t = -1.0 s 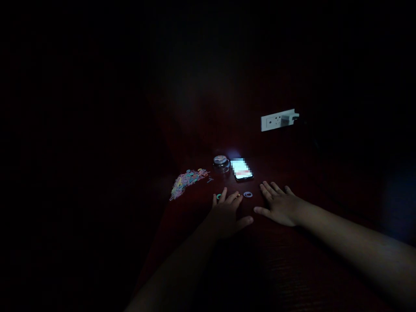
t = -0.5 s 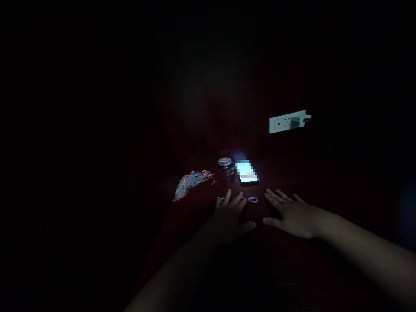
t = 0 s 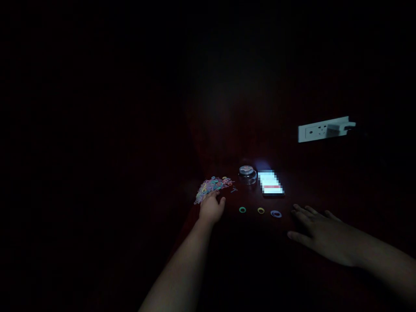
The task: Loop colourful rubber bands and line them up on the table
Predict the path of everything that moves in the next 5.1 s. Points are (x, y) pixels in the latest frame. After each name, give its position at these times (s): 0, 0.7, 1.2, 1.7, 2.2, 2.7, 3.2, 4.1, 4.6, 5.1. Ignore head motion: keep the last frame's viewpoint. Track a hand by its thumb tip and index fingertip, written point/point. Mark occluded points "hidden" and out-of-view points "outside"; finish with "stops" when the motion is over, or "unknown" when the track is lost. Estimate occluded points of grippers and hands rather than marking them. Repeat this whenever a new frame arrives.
light blue rubber band: hidden hidden hidden (206, 173) (238, 204) (238, 207) (251, 219) (254, 220) (268, 225) (261, 215)
purple rubber band: (276, 213) (276, 213) (276, 213) (276, 213) (276, 213) (276, 213) (276, 213) (276, 213) (283, 214) (290, 214)
orange rubber band: hidden hidden hidden hidden hidden hidden (302, 213) (311, 212) (316, 211) (315, 210)
left hand: (223, 198)/(219, 193) (217, 183)/(217, 181) (216, 182)/(213, 182) (208, 174)/(208, 174) (241, 207)/(242, 207) (242, 209)/(243, 210) (253, 223)/(256, 225) (255, 224)/(257, 225) (269, 228)/(279, 221) (263, 217)/(265, 219)
right hand: (288, 230)/(288, 215) (286, 224)/(288, 207) (301, 213)/(291, 203) (298, 210)/(296, 216) (300, 212)/(293, 216) (282, 228)/(269, 210) (271, 247)/(260, 213) (302, 211)/(291, 212) (298, 229)/(275, 209) (294, 215)/(283, 210)

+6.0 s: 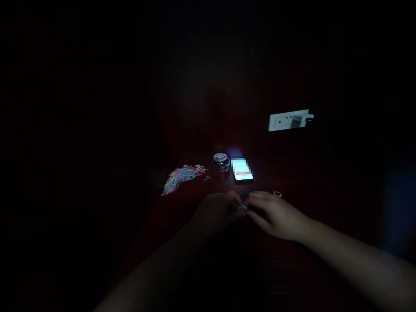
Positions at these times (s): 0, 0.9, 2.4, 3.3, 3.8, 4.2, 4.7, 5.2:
left hand: (244, 213)/(240, 208) (245, 216)/(248, 212) (241, 208)/(241, 206) (247, 212)/(251, 207) (244, 208)/(246, 209) (241, 205)/(239, 207) (242, 207)/(243, 204) (240, 206)/(244, 205)
right hand: (249, 213)/(244, 213) (251, 211)/(254, 213) (250, 212)/(251, 214) (250, 210)/(255, 219) (250, 208)/(252, 215) (251, 207)/(244, 208) (250, 202)/(252, 206) (248, 205)/(256, 209)

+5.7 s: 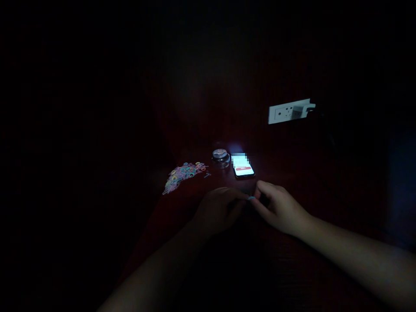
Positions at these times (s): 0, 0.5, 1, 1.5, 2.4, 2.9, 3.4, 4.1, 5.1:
light blue rubber band: (251, 198) (250, 199) (246, 198) (247, 198) (246, 197) (248, 200) (248, 200) (246, 204) (221, 189)
left hand: (243, 204)/(249, 200) (246, 203)/(245, 200) (242, 200)/(240, 200) (243, 202)/(239, 202) (244, 201)/(243, 195) (242, 203)/(244, 201) (243, 204)/(243, 202) (241, 202)/(240, 201) (219, 189)/(217, 194)
right hand: (252, 200)/(257, 204) (251, 200)/(256, 203) (254, 206)/(246, 202) (251, 202)/(252, 203) (250, 202)/(248, 203) (252, 203)/(256, 205) (252, 205)/(251, 206) (250, 210)/(255, 213) (250, 203)/(252, 207)

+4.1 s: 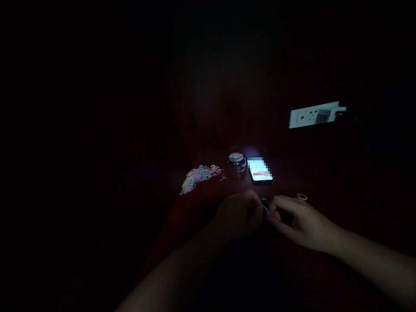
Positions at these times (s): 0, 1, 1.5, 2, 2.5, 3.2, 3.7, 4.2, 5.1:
light blue rubber band: (266, 211) (238, 193) (241, 196) (266, 212) (266, 213) (231, 198) hidden hidden (232, 199)
left hand: (260, 208)/(260, 208) (237, 193)/(235, 198) (240, 195)/(237, 197) (261, 212)/(261, 213) (264, 220)/(267, 211) (228, 196)/(228, 199) (236, 198)/(237, 191) (248, 214)/(237, 192) (227, 198)/(226, 195)
right hand: (270, 218)/(276, 221) (270, 210)/(273, 215) (273, 246)/(291, 251) (267, 215)/(267, 218) (267, 212)/(273, 223) (267, 222)/(276, 233) (267, 225)/(278, 233) (267, 226)/(272, 235) (269, 223)/(273, 230)

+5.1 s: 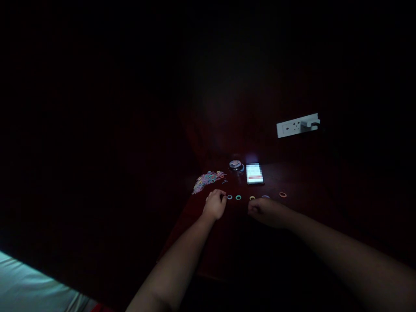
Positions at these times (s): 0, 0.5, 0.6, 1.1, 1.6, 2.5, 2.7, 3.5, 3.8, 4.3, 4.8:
pink rubber band: hidden hidden hidden hidden hidden hidden hidden (219, 172) (227, 186) (248, 205) (250, 204)
left hand: (226, 196)/(226, 194) (224, 182)/(223, 178) (224, 180)/(224, 175) (225, 178)/(223, 174) (220, 174)/(221, 174) (218, 174)/(218, 173) (217, 174)/(218, 171) (217, 172)/(219, 171) (226, 186)/(226, 184) (246, 207)/(248, 209) (248, 204)/(252, 205)

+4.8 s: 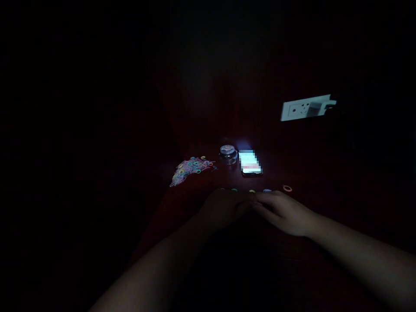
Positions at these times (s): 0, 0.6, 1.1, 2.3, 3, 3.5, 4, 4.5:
left hand: (252, 204)/(256, 205) (250, 205)/(261, 199) (251, 201)/(258, 198) (243, 201)/(245, 198) (248, 207)/(248, 205) (248, 206)/(250, 198) (251, 206)/(250, 204) (251, 203)/(257, 204)
right hand: (252, 207)/(253, 213) (256, 201)/(265, 212) (255, 202)/(263, 210) (256, 206)/(251, 204) (257, 209)/(253, 208) (251, 200)/(257, 204) (250, 202)/(260, 206) (253, 205)/(259, 208)

